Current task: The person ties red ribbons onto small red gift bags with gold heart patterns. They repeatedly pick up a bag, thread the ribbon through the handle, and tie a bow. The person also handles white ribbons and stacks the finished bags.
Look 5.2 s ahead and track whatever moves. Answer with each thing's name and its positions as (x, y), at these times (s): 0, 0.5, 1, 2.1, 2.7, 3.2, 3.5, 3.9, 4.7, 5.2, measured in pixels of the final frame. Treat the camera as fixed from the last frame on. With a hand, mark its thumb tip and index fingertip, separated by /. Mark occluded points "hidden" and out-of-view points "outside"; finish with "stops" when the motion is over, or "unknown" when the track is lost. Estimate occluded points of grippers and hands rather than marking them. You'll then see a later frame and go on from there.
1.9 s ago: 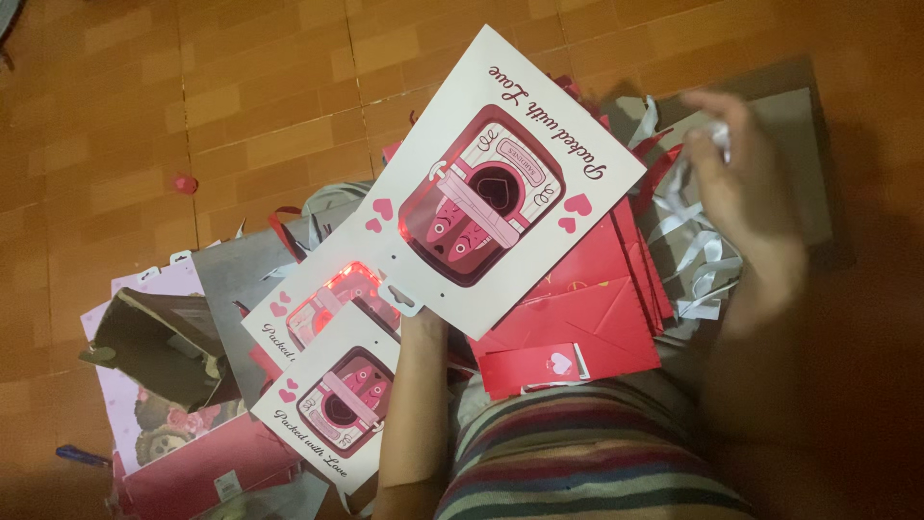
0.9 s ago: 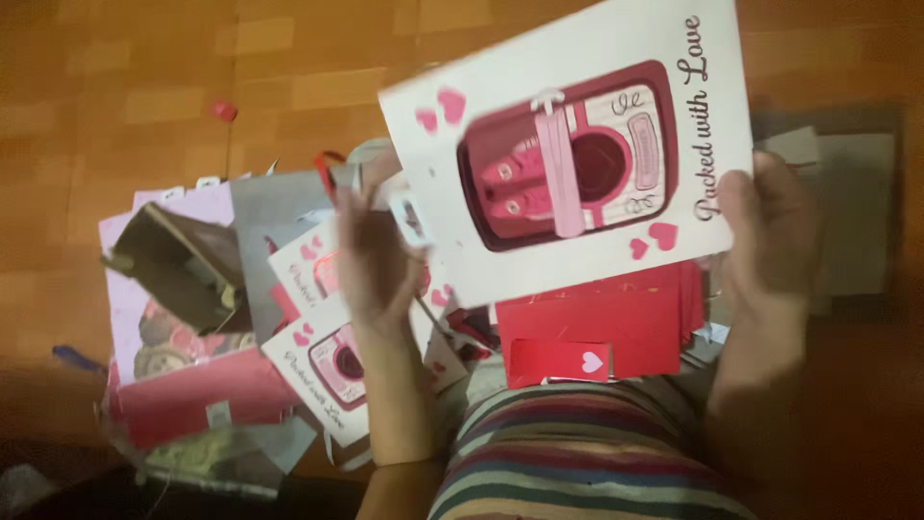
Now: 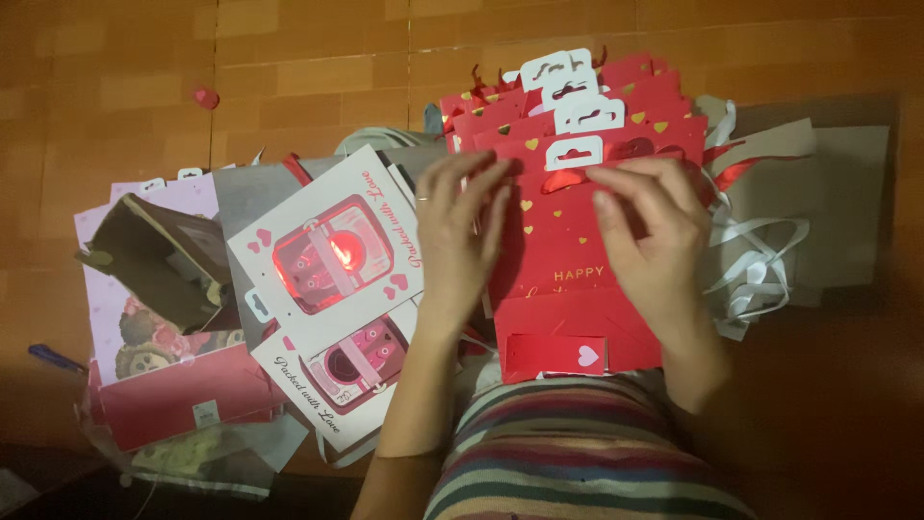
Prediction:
red gift bag with gold hearts: (577, 246) (583, 250) (592, 262) (586, 252) (577, 254) (578, 253) (577, 253) (575, 252) (581, 262) (590, 266)
red satin ribbons: (566, 179) (566, 204) (656, 216) (581, 276) (581, 278) (581, 278) (580, 277) (578, 277) (631, 271) (636, 252)
left hand: (502, 193)/(499, 163) (530, 201)/(529, 180) (549, 205)/(535, 194) (536, 208)/(545, 196) (522, 229)/(538, 222) (529, 234)/(536, 220) (522, 232)/(534, 221) (527, 230)/(535, 223) (593, 186)/(617, 180) (603, 215)/(609, 210)
right hand: (599, 193)/(597, 175) (584, 215)/(584, 209) (726, 234)/(731, 189) (556, 229)/(572, 231) (547, 231)/(561, 230) (550, 233)/(562, 230) (551, 232)/(559, 231) (556, 240)/(562, 237) (616, 234)/(610, 239) (622, 212)/(640, 212)

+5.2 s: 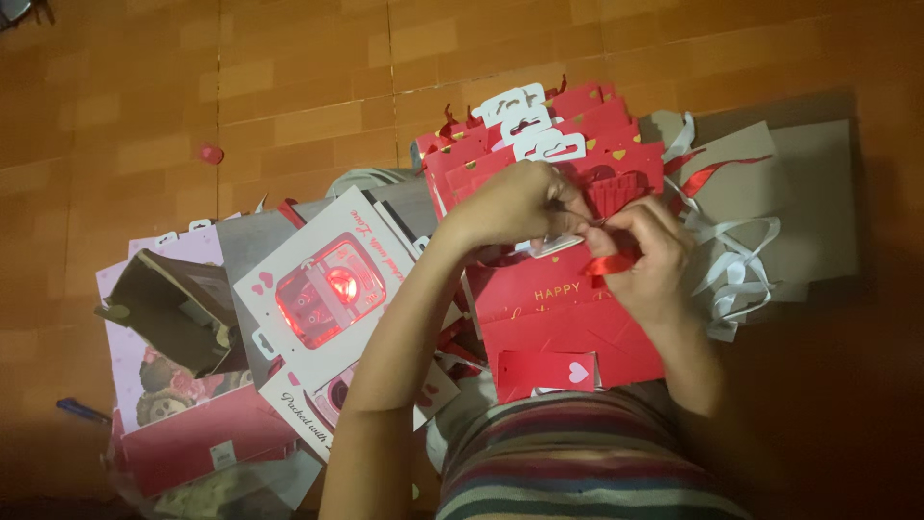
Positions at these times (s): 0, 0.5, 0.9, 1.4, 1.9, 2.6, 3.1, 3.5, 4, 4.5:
red gift bag with gold hearts: (560, 285) (558, 283) (559, 283) (558, 281) (558, 280) (564, 289) (566, 306) (571, 319) (566, 316) (515, 257)
red satin ribbons: (608, 266) (594, 273) (595, 265) (600, 271) (602, 269) (620, 252) (629, 256) (600, 271) (604, 276) (700, 252)
left hand: (580, 231)/(585, 226) (569, 228)/(573, 219) (572, 225)/(581, 214) (568, 231)/(574, 221) (569, 224)/(575, 219) (534, 217)/(534, 180) (517, 292)/(542, 258) (536, 308)/(550, 284) (532, 283)/(521, 258) (572, 330)/(543, 316)
right hand: (596, 228)/(613, 226) (575, 239)/(594, 229) (579, 235)/(592, 228) (591, 253)/(598, 247) (599, 257)/(590, 234) (617, 206)/(606, 194) (620, 213)/(599, 200) (574, 265)/(573, 240) (581, 250)/(586, 243) (701, 202)/(694, 191)

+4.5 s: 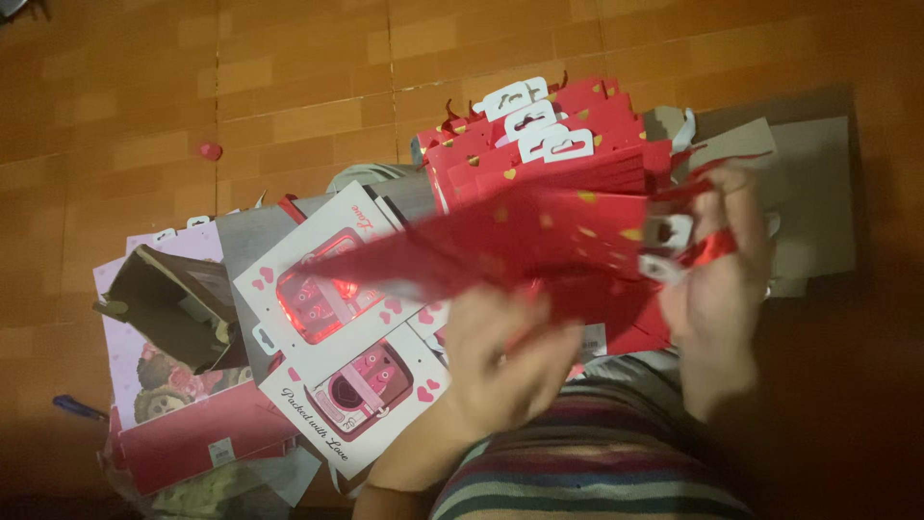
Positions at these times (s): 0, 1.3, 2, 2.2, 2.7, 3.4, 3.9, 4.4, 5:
red gift bag with gold hearts: (520, 253) (468, 191) (479, 168) (484, 159) stops
red satin ribbons: (707, 248) (691, 268) (678, 223) (611, 223) (577, 221) (574, 205) (593, 205) (613, 227) (599, 221)
left hand: (579, 326)/(553, 313) (503, 230)/(480, 191) (484, 207)/(453, 171) (497, 210)/(483, 182) (519, 183)/(517, 160) (525, 178)/(525, 170) (537, 188)/(534, 175) (569, 228)/(564, 204) (566, 234)/(559, 209)
right hand: (708, 197)/(702, 187) (701, 204)/(670, 223) (677, 181)/(663, 169) (598, 196)/(601, 160) (557, 187)/(558, 152) (559, 169)/(552, 151) (587, 173)/(570, 164) (600, 204)/(595, 191) (592, 228)/(587, 207)

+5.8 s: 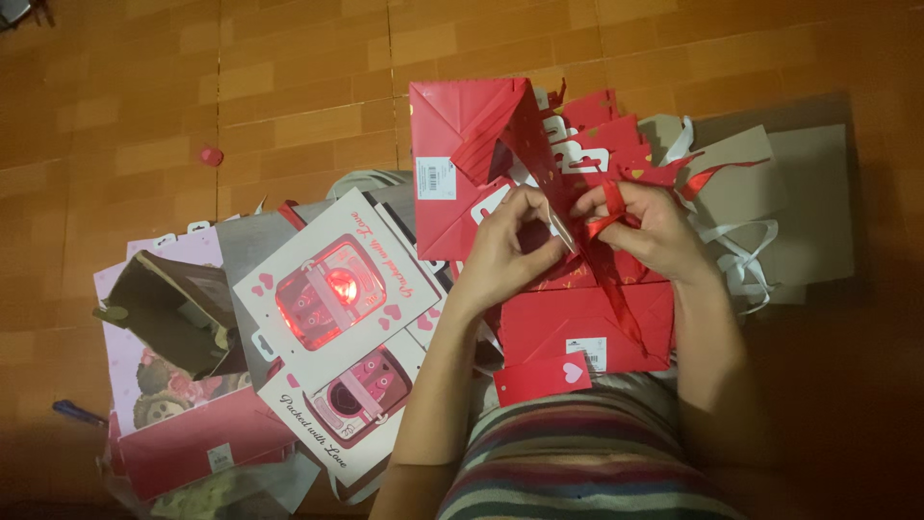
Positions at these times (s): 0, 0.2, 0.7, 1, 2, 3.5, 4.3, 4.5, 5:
red gift bag with gold hearts: (484, 166) (483, 167) (482, 167) (481, 168) (481, 167) (337, 282) stops
red gift bag with gold hearts: (582, 282) (582, 282) (582, 282) (582, 282) (582, 282) (582, 282) (582, 282) (568, 263) (555, 133)
red satin ribbons: (602, 224) (602, 225) (611, 223) (614, 222) (604, 237) (771, 222) (717, 189) stops
red satin ribbon: hidden hidden hidden hidden hidden (581, 190) (581, 190) (568, 198) (688, 124)
left hand: (559, 243)/(548, 215) (559, 242)/(546, 219) (559, 235)/(563, 229) (555, 241)/(555, 236) (556, 224)/(531, 176) (585, 239)/(553, 169) (558, 220)/(527, 169) (547, 221)/(532, 174) (567, 271)/(571, 245)
right hand: (597, 229)/(581, 209) (598, 230)/(580, 211) (602, 223)/(584, 206) (604, 222)/(584, 210) (606, 234)/(579, 224) (858, 171)/(822, 145) (603, 193)/(608, 159) (604, 199)/(609, 173) (696, 166)/(706, 174)

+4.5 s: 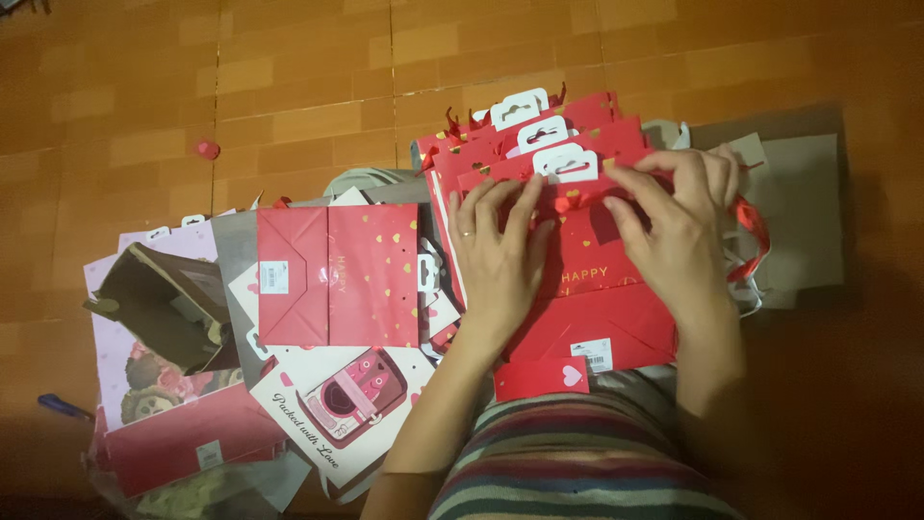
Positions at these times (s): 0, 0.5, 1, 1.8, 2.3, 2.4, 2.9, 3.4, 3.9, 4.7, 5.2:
red gift bag with gold hearts: (577, 267) (566, 136) (480, 189) (485, 184) (493, 196) (487, 192) (481, 192) (474, 189) (472, 188) (477, 187) (481, 187)
red satin ribbon: (572, 202) (692, 132) (566, 188) (570, 183) (525, 183) (545, 185) (543, 187) (532, 187) stops
left hand: (549, 224)/(536, 177) (570, 275)/(576, 249) (566, 217)/(552, 201) (566, 213)/(559, 209) (517, 207)/(517, 176) (547, 216)/(547, 192) (567, 227)/(564, 211) (547, 233)/(538, 232) (555, 233)/(551, 222) (550, 234)/(544, 229) (551, 235)/(545, 231)
right hand: (607, 204)/(613, 178) (699, 173)/(709, 182) (581, 215)/(593, 199) (572, 232)/(579, 204) (588, 219)/(588, 191) (592, 219)/(594, 180) (608, 209)/(599, 184) (577, 234)/(576, 216) (577, 226)/(578, 213) (579, 229)/(580, 218) (591, 224)/(588, 215)

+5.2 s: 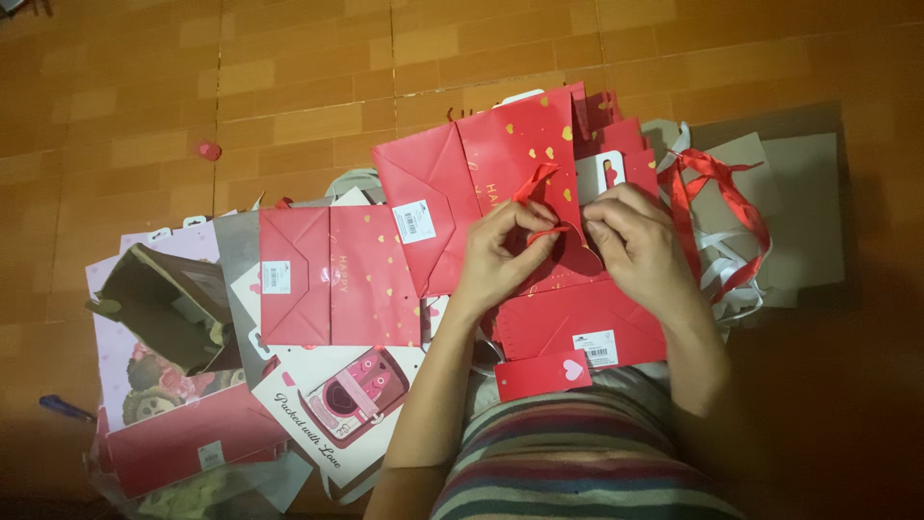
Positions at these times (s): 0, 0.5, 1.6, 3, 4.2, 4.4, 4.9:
red gift bag with gold hearts: (484, 185) (486, 183) (475, 186) (470, 185) (548, 185) (495, 204) (485, 182)
red satin ribbon: (534, 188) (529, 188) (539, 232) (540, 231) (561, 294) (577, 314) (569, 332)
left hand: (552, 235)/(545, 230) (526, 226)/(515, 218) (532, 172)/(534, 161) (521, 173)/(522, 170) (501, 234)/(501, 237) (539, 280)/(540, 283) (530, 201)/(534, 184)
right hand: (591, 224)/(588, 215) (591, 217)/(590, 210) (562, 169)/(564, 151) (556, 170)/(558, 166) (634, 207)/(643, 187) (590, 198)/(597, 179) (605, 194)/(592, 196)

